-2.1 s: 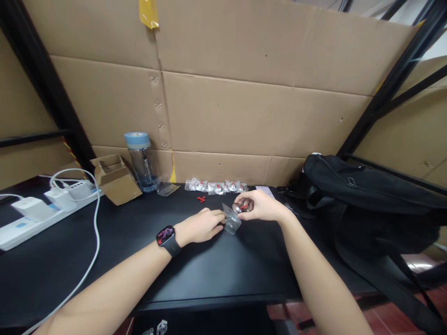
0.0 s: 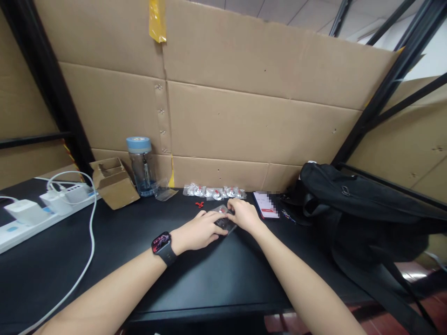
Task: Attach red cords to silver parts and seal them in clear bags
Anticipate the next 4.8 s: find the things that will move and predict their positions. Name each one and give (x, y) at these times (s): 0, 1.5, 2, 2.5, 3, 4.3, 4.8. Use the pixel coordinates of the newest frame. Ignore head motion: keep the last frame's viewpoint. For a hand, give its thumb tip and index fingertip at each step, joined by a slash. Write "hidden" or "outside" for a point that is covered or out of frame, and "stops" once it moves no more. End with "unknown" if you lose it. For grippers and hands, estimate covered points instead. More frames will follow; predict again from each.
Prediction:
clear plastic bag: (225, 221) (222, 213) (220, 218) (216, 198) (220, 196) stops
silver parts with red cords: (225, 221) (222, 214) (220, 218) (216, 198) (220, 196) stops
round silver part: hidden hidden hidden hidden (241, 212) (238, 211) (221, 203)
short red cord: (200, 205) (200, 205) (200, 205) (200, 205) (200, 205) (211, 204) (215, 202)
left hand: (218, 235)/(230, 235) (214, 217)/(215, 211) (219, 225)/(220, 216) (207, 198)/(206, 199) (196, 193)/(191, 193) (214, 204)/(213, 207) (223, 205)/(223, 208)
right hand: (227, 215)/(230, 210) (232, 217)/(225, 206) (225, 222)/(222, 218) (230, 204)/(227, 202) (241, 221)/(237, 208) (241, 220)/(233, 208) (222, 212)/(222, 199)

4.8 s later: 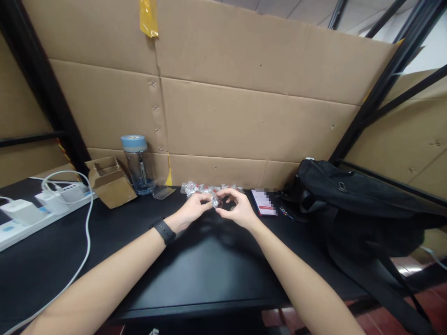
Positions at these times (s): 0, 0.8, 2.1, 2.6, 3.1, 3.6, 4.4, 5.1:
round silver part: (217, 201) (218, 200) (213, 213) (209, 214) (213, 220) stops
round silver part: hidden hidden hidden hidden (235, 209) (236, 212) (236, 212) (217, 198)
short red cord: (212, 200) (216, 199) hidden hidden (212, 217) stops
short red cord: (197, 201) (197, 201) (197, 201) (197, 201) (197, 201) (200, 200) (205, 200) (212, 197)
left hand: (219, 203)/(219, 206) (213, 201)/(215, 202) (215, 218)/(215, 213) (212, 221)/(208, 221) (197, 208)/(204, 202) (193, 203)/(203, 206) (208, 203)/(206, 204) (214, 198)/(215, 198)
right hand: (218, 210)/(218, 196) (217, 207)/(219, 199) (219, 211)/(218, 212) (218, 213)/(216, 213) (232, 210)/(230, 206) (237, 207)/(239, 209) (238, 219)/(232, 210) (216, 208)/(216, 192)

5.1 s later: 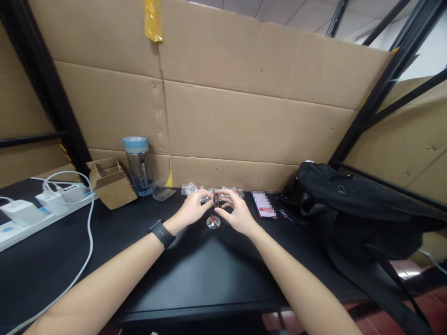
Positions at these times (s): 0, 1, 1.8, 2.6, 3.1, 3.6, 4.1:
round silver part: (213, 222) (213, 222) (213, 222) (214, 223) (214, 202) (216, 198) (216, 203)
round silver part: (218, 200) (220, 200) (221, 203) (229, 220) (224, 206) (220, 198) (219, 205)
short red cord: (213, 199) (214, 197) (218, 200) (232, 216) hidden hidden hidden
left hand: (215, 200)/(216, 201) (214, 200)/(215, 201) (214, 201)/(217, 201) (218, 217)/(214, 223) (213, 205)/(213, 207) (216, 198)/(216, 201) (217, 204)/(217, 206)
right hand: (217, 210)/(217, 194) (217, 209)/(220, 194) (223, 206)/(223, 210) (234, 219)/(230, 220) (229, 205)/(228, 207) (223, 201)/(224, 201) (219, 204)/(219, 194)

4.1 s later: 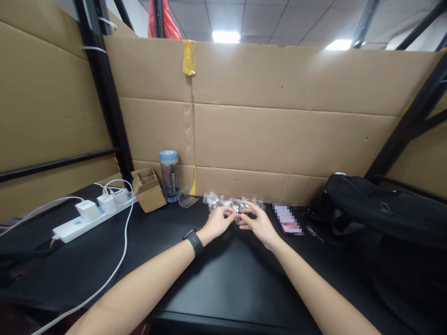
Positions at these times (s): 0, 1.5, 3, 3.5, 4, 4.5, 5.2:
clear plastic bag: (188, 201) (204, 221) (232, 228) (231, 228) (234, 230) (234, 232) (235, 220)
round silver part: (237, 213) (253, 208) (247, 237) (242, 238) (237, 234) (240, 225) (237, 226)
round silver part: (240, 216) (255, 208) (248, 236) (242, 237) hidden hidden hidden
left hand: (237, 215)/(237, 216) (200, 228)/(206, 226) (231, 250)/(244, 248) (232, 252)/(245, 251) (226, 252)/(242, 248) (224, 248)/(235, 245) (230, 228)/(226, 229)
right hand: (240, 214)/(240, 205) (247, 216)/(248, 201) (246, 248)/(249, 238) (246, 246)/(242, 237) (234, 237)/(241, 222) (235, 231)/(239, 225) (243, 227)/(244, 227)

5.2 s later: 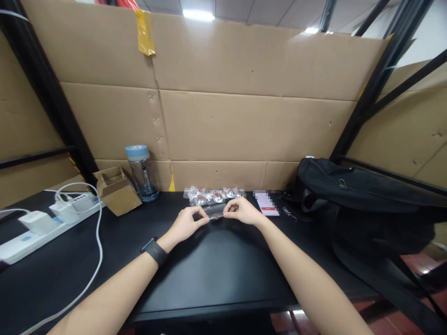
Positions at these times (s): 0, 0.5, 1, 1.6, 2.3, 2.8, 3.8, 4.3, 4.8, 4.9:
clear plastic bag: (215, 211) (215, 217) (216, 219) (214, 220) (210, 219) (203, 212) (199, 201) stops
round silver part: (217, 217) (215, 218) (216, 220) (214, 220) (210, 219) (204, 212) (200, 201) stops
right hand: (224, 217)/(225, 217) (226, 222)/(219, 211) (226, 220)/(218, 215) (222, 223)/(214, 217) (216, 215)/(215, 216) (219, 220)/(216, 209) (236, 222)/(230, 212) (231, 251)/(220, 225) (232, 244)/(221, 224) (231, 244)/(220, 223)

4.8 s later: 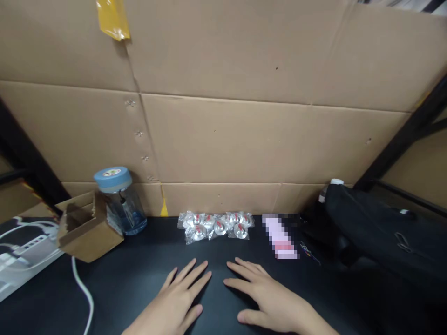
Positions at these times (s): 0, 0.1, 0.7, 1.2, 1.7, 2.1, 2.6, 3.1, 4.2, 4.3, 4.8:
clear plastic bag: (197, 234) (197, 234) (197, 234) (193, 247) (203, 278) (207, 284) (187, 255) (161, 232) stops
round silver part: (198, 233) (198, 233) (198, 233) (192, 246) (202, 271) (209, 269) (203, 281) stops
round silver part: hidden hidden hidden hidden hidden hidden (208, 284) (209, 287) (218, 274) (218, 271) (235, 260)
short red cord: hidden hidden hidden hidden hidden hidden (215, 280) hidden (218, 275) (212, 271) (161, 253)
left hand: (199, 306)/(216, 274) (199, 307)/(215, 274) (198, 259)/(206, 240) (193, 252)/(197, 243) (202, 263)/(207, 263) (201, 267)/(204, 259) (171, 243)/(172, 235) (165, 248)/(165, 237) (210, 275)/(213, 278) (208, 272)/(210, 277) (157, 254)/(157, 254)
right hand: (242, 330)/(225, 284) (240, 328)/(224, 282) (236, 315)/(223, 284) (245, 320)/(229, 289) (224, 285)/(216, 264) (218, 277)/(223, 266) (216, 291)/(212, 267) (218, 301)/(202, 286) (213, 291)/(213, 261) (214, 288)/(214, 260) (238, 270)/(234, 257)

